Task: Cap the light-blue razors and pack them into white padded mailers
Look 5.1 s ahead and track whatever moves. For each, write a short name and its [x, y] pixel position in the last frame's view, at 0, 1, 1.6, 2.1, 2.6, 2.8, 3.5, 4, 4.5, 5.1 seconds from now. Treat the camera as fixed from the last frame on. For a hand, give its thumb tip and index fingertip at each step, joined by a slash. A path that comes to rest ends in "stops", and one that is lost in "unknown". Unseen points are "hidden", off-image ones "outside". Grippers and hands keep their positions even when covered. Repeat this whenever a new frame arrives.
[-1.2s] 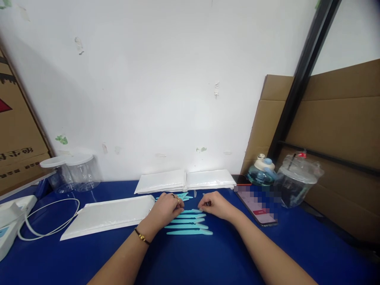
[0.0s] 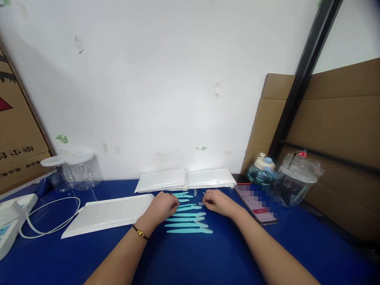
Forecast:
left hand: [175, 205]/[176, 210] [170, 202]/[173, 202] [179, 203]/[178, 209] [182, 205]/[183, 211] [173, 199]/[174, 198] [173, 201]/[173, 202] [175, 203]/[175, 204] [177, 202]/[179, 200] [172, 201]/[174, 201] [176, 201]/[179, 204]
right hand: [206, 204]/[204, 207] [216, 198]/[213, 198] [208, 207]/[207, 206] [201, 209]/[199, 210] [212, 192]/[211, 194] [210, 196]/[209, 197] [205, 201]/[202, 203] [203, 198]/[196, 199] [205, 194]/[201, 193] [200, 199]/[196, 202]

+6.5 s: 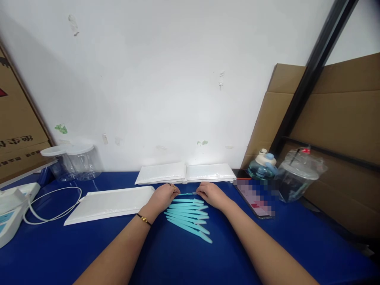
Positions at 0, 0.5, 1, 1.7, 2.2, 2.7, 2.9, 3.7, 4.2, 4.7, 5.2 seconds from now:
white padded mailer: [111, 203] [111, 203] [111, 203] [111, 203] [111, 203] [111, 203] [111, 203] [127, 196] [137, 191] [163, 213] [158, 209]
bunch of light-blue razors: [188, 216] [188, 216] [191, 215] [199, 212] [199, 206] [196, 203] [198, 203] [226, 186] [227, 184] [190, 127] [173, 154]
left hand: [178, 193]/[179, 196] [182, 197]/[183, 199] [186, 230]/[187, 206] [186, 216]/[189, 207] [189, 214]/[190, 206] [189, 209]/[187, 204] [194, 208]/[190, 209] unknown
right hand: [198, 193]/[196, 196] [197, 197]/[194, 200] [198, 235]/[191, 200] [221, 228]/[206, 195] [212, 212]/[205, 206] [202, 183]/[192, 175] [215, 178]/[197, 168] [221, 174]/[219, 174] [225, 166]/[223, 176] [180, 109]/[176, 137] [153, 165]/[159, 166]

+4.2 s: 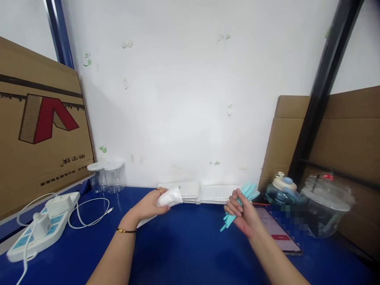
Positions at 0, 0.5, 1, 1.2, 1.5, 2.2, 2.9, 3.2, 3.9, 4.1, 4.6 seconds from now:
white padded mailer: [157, 206] [182, 226] [177, 223] [178, 223] [178, 224] [179, 234] [223, 191] stops
white padded mailer: [180, 189] [180, 189] [180, 189] [180, 189] [180, 189] [180, 189] [180, 189] [180, 189] [184, 201] [188, 207] [188, 210]
bunch of light-blue razors: [240, 206] [206, 159] [192, 175] [192, 177] hidden hidden hidden hidden hidden hidden hidden
left hand: [167, 210]/[170, 196] [174, 217]/[197, 205] [179, 236]/[195, 211] [179, 235]/[197, 206] [178, 237]/[197, 204] [185, 213]/[193, 214] [182, 201]/[182, 201] [179, 201]/[178, 201] [162, 189]/[172, 185] [161, 188]/[167, 184] [168, 186]/[166, 181]
right hand: [237, 188]/[235, 198] [199, 146]/[195, 163] [175, 183]/[179, 184] [176, 188]/[181, 187] [176, 189]/[180, 184] [203, 208]/[195, 197] [238, 185]/[238, 187] [198, 184]/[200, 180] [202, 204]/[199, 198] [206, 212]/[205, 210] [208, 216]/[211, 211]

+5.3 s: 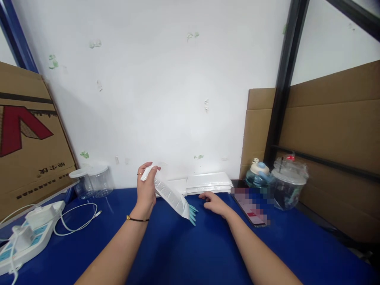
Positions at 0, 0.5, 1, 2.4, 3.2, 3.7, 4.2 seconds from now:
white padded mailer: [169, 194] [162, 196] [138, 188] [121, 220] stops
bunch of light-blue razors: [192, 214] [188, 210] [186, 212] [183, 223] stops
left hand: [155, 168]/[150, 164] [147, 168]/[142, 165] [146, 186]/[144, 166] [179, 207]/[181, 209] [178, 205]/[179, 208] [184, 215]/[184, 212] [176, 207]/[176, 207]
right hand: [206, 207]/[199, 198] [185, 214]/[185, 210] [189, 216]/[191, 209] [203, 204]/[204, 205] [199, 204]/[199, 206] [201, 216]/[200, 213] [206, 207]/[207, 206]

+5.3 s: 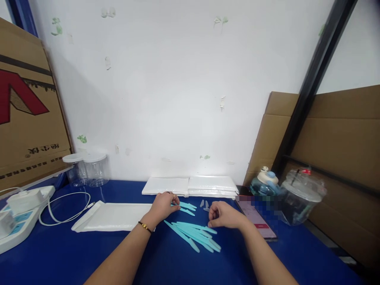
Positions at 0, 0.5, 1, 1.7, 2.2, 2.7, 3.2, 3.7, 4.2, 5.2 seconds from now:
light-blue razor: hidden hidden hidden hidden hidden [182, 241] [182, 241] [182, 241] [182, 241] [189, 221]
left hand: [180, 208]/[179, 206] [182, 213]/[182, 215] [186, 222]/[185, 218] [178, 209]/[178, 206] [190, 231]/[189, 227] [178, 211]/[178, 204] [189, 222]/[188, 221] [179, 209]/[179, 204] [186, 216]/[186, 219] [186, 222]/[185, 224]
right hand: [210, 224]/[211, 220] [205, 217]/[206, 217] [205, 233]/[206, 230] [210, 221]/[211, 219] [208, 234]/[209, 232] [209, 223]/[211, 219] [206, 225]/[207, 224] [204, 230]/[205, 223] [203, 221]/[205, 221] [202, 227]/[204, 228]

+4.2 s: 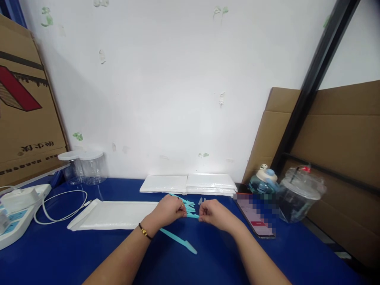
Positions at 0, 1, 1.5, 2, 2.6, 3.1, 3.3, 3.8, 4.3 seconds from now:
light-blue razor: [179, 241] [187, 219] [184, 198] [181, 200] [184, 199] [184, 200] [185, 202] [187, 237] [187, 237]
left hand: [184, 214]/[184, 217] [184, 221]/[183, 222] [184, 200]/[182, 208] [179, 203]/[183, 199] [182, 198]/[180, 205] [181, 200]/[181, 205] [183, 202]/[182, 208] [184, 225]/[186, 220] [177, 215]/[176, 217]
right hand: [202, 219]/[204, 219] [200, 226]/[203, 227] [211, 196]/[212, 199] [207, 198]/[207, 201] [205, 198]/[205, 200] [201, 202]/[201, 203] [199, 205]/[199, 207] [208, 227]/[208, 229] [210, 220]/[209, 220]

